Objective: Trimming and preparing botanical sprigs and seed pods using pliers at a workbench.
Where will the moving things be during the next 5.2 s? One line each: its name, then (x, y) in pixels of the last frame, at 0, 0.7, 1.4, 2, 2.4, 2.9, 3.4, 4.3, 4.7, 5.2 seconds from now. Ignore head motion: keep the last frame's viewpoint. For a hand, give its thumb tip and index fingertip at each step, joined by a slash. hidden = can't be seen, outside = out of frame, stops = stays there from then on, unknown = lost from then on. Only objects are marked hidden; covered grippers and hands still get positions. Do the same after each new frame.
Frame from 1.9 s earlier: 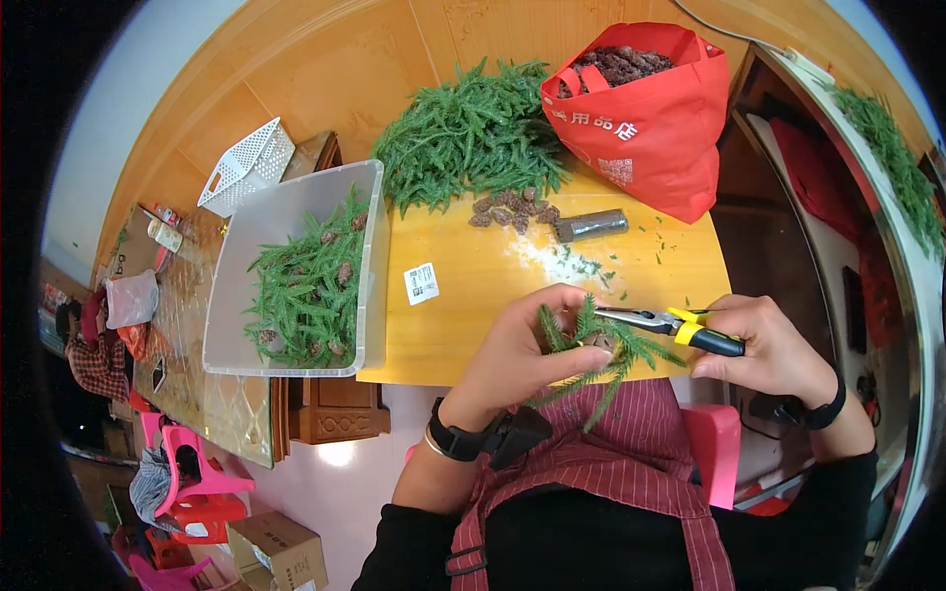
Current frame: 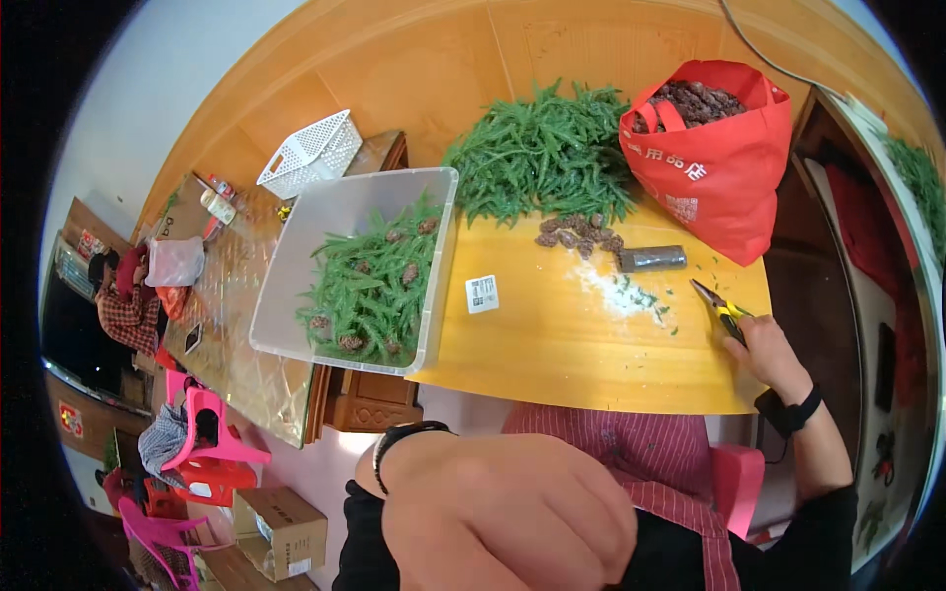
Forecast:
green branched fir sprig: hidden hidden (589, 236) (623, 266) (628, 280) (629, 289) (629, 294) (637, 291) (629, 288) (630, 286)
left hand: outside (395, 445)/(502, 460) (551, 243)/(571, 228) (612, 286)/(617, 266) (620, 306)/(622, 302) (623, 317)/(623, 306) (614, 299)/(617, 286) (623, 308)/(629, 298) (613, 314)/(614, 302) (624, 322)/(620, 310)
right hand: (732, 344)/(745, 333) (545, 184)/(551, 164) (679, 216)/(621, 231) (664, 264)/(675, 233) (642, 332)/(624, 252) (645, 327)/(632, 265) (636, 337)/(635, 257) (654, 294)/(660, 282) (717, 331)/(725, 286) (703, 324)/(701, 307)

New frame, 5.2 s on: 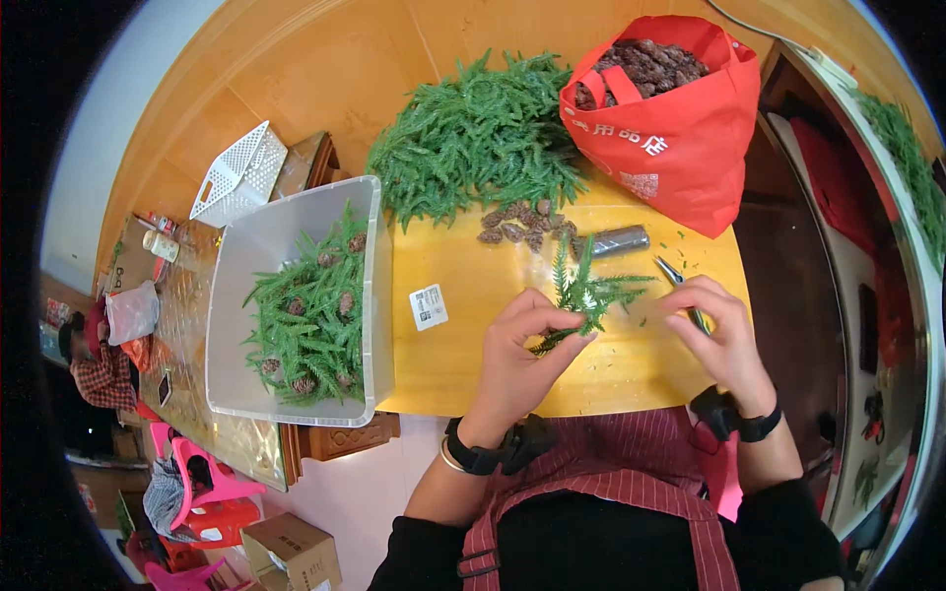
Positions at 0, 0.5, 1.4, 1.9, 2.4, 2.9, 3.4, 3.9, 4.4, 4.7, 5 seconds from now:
yellow and black needle-nose pliers: (684, 294) (684, 294) (695, 300) (657, 334) (647, 331) (631, 327) (624, 328) (624, 320) (682, 301) (677, 300) hidden
green branched fir sprig: (587, 295) (607, 296) (586, 308) (581, 297) (586, 301) (588, 314) (587, 321) (573, 345) (466, 276) (455, 291) (455, 291)
left hand: (584, 338)/(578, 326) (593, 336)/(590, 327) (550, 315)/(568, 304) (559, 309)/(570, 300) (568, 317)/(572, 309) (583, 330)/(583, 326) (580, 330)/(582, 330) (562, 336)/(565, 337) (502, 318)/(486, 304) (539, 249)/(535, 229) (530, 261)/(521, 248)
right hand: (674, 324)/(671, 306) (624, 323)/(618, 301) (711, 327)/(718, 315) (675, 371)/(676, 373) (666, 372)/(674, 369) (646, 373)/(633, 358) (636, 374)/(663, 372) (638, 361)/(650, 363) (692, 340)/(703, 327) (690, 344)/(699, 323) (624, 290)/(630, 280)

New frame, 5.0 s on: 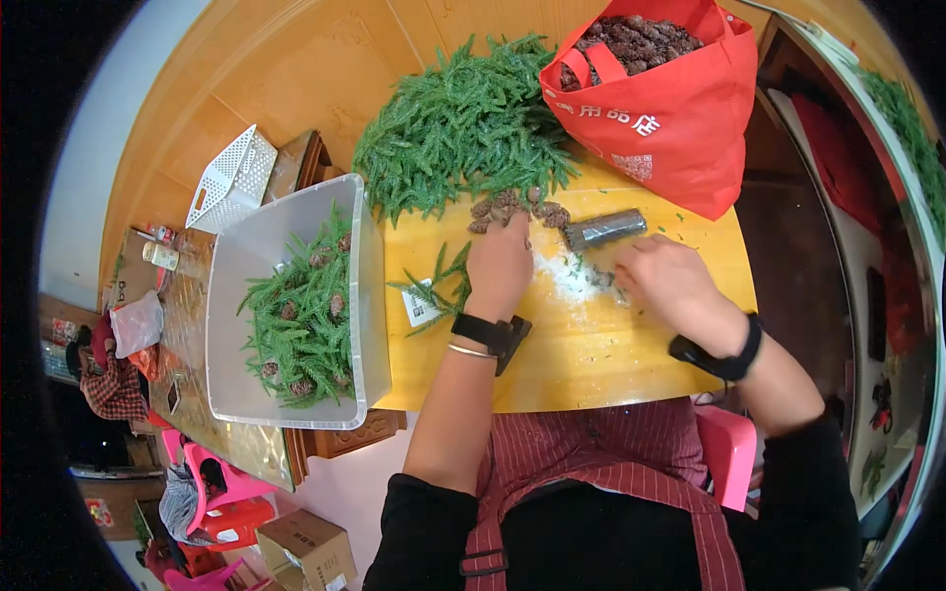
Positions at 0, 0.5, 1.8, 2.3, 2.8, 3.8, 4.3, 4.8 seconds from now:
small brown pine cone: hidden (519, 274) (585, 317) (588, 327) (588, 321) stops
left hand: (528, 248)/(519, 235) (524, 291)/(521, 258) (597, 338)/(569, 299) (574, 333)/(570, 307) (565, 314)/(570, 295) (577, 337)/(565, 291) (577, 334)/(572, 292) (556, 318)/(567, 298)
right hand: (625, 278)/(631, 267) (544, 222)/(540, 214) (634, 308)/(646, 298) (618, 324)/(626, 307) (616, 308)/(622, 299) (615, 327)/(623, 318) stops

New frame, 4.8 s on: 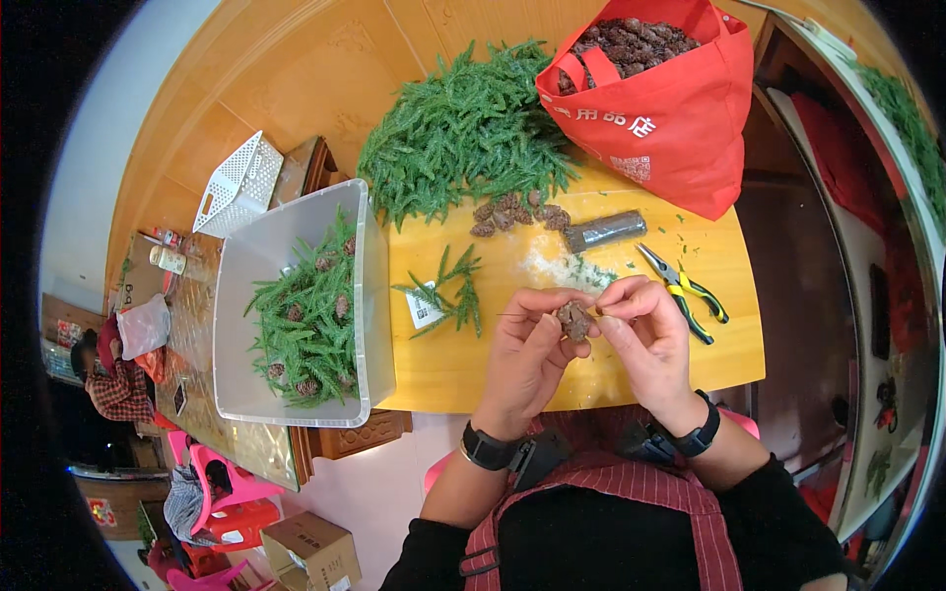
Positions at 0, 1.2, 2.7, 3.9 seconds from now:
small brown pine cone: (573, 319) (578, 335) (572, 342) (580, 319)
thin brown wire: (593, 307) hidden (537, 308) (564, 282)
left hand: (546, 319)/(557, 299) (544, 328)/(564, 313) (545, 319)/(561, 323) (573, 326)/(570, 300)

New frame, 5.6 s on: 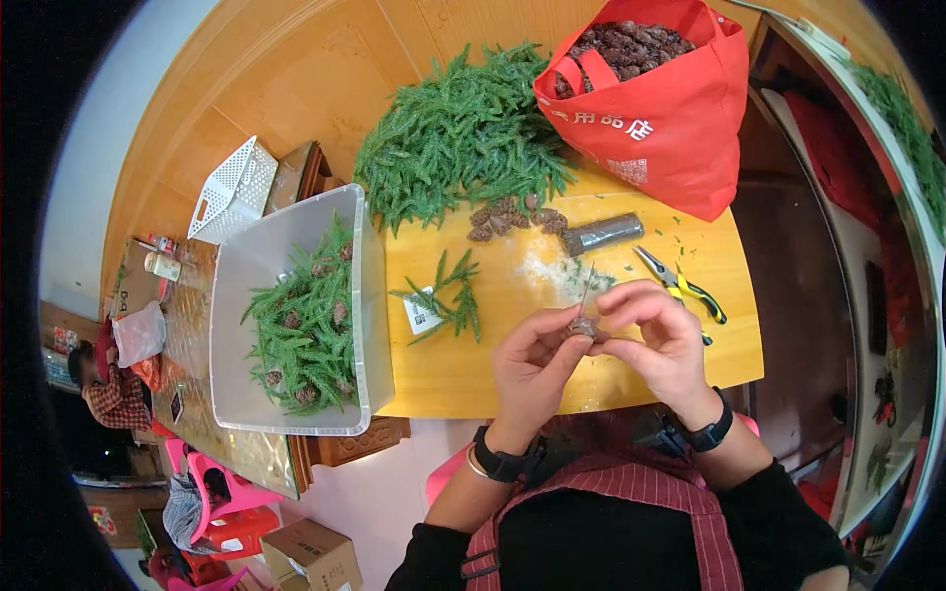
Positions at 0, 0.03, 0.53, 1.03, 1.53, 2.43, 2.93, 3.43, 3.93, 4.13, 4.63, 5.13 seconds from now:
yellow and black needle-nose pliers: (678, 288) (678, 288) (678, 288) (678, 288) (678, 288) (678, 288) (678, 288) (678, 288) (676, 293) (691, 300) (677, 342) (669, 339)
small brown pine cone: (584, 329) (584, 330) (579, 331) (588, 340) (583, 339) (586, 349) (586, 342) (597, 339) (579, 331) (570, 328) (581, 332) (580, 337)
thin brown wire: (587, 291) (585, 291) (577, 291) (592, 311) (590, 309) (606, 326) (598, 318) (601, 311) (593, 311) (579, 305) (585, 302) (587, 303)
left hand: (580, 341)/(576, 307) (579, 341)/(575, 308) (574, 342)/(569, 309) (582, 349)/(581, 323) (578, 349)/(581, 322) (591, 361)/(585, 332) (587, 350)/(578, 324) (582, 336)/(588, 325) (567, 332)/(570, 313) (555, 324)/(558, 311) (565, 327)/(574, 313) (565, 330)/(573, 314)
right hand: (603, 351)/(619, 317) (605, 350)/(618, 325) (598, 354)/(615, 348) (616, 334)/(626, 327) (603, 339)/(600, 322) (603, 348)/(605, 337) (601, 338)/(609, 331) (618, 333)/(615, 313) (691, 321)/(696, 296) (706, 330)/(714, 320) (687, 379)/(684, 365) (676, 364)/(686, 354)

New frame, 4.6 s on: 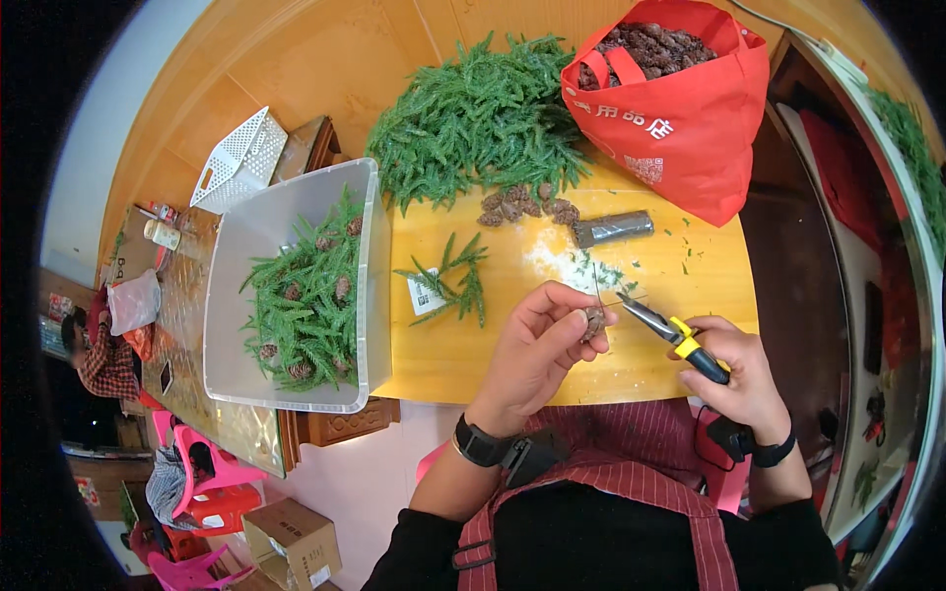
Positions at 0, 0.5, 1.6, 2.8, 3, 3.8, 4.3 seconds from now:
yellow and black needle-nose pliers: (681, 340) (675, 336) (673, 345) (675, 341) (676, 344) (715, 312) (698, 301)
small brown pine cone: (591, 321) (590, 326) (593, 322) (598, 307) (598, 311) (593, 299) (619, 321)
thin brown wire: (597, 291) (598, 293) (601, 296) (612, 275) (610, 278) (604, 274) (646, 310)
left hand: (576, 315)/(585, 302) (576, 318)/(584, 303) (584, 326)/(584, 307) (589, 318)/(590, 295) (588, 320)/(589, 298) (581, 313)/(585, 279) (609, 328)/(607, 310)
right hand: (689, 377)/(687, 363) (680, 361)/(690, 352) (675, 366)/(696, 364) (675, 363)/(690, 365) (676, 365)/(693, 367) (714, 349)/(721, 336) (681, 342)/(678, 311)

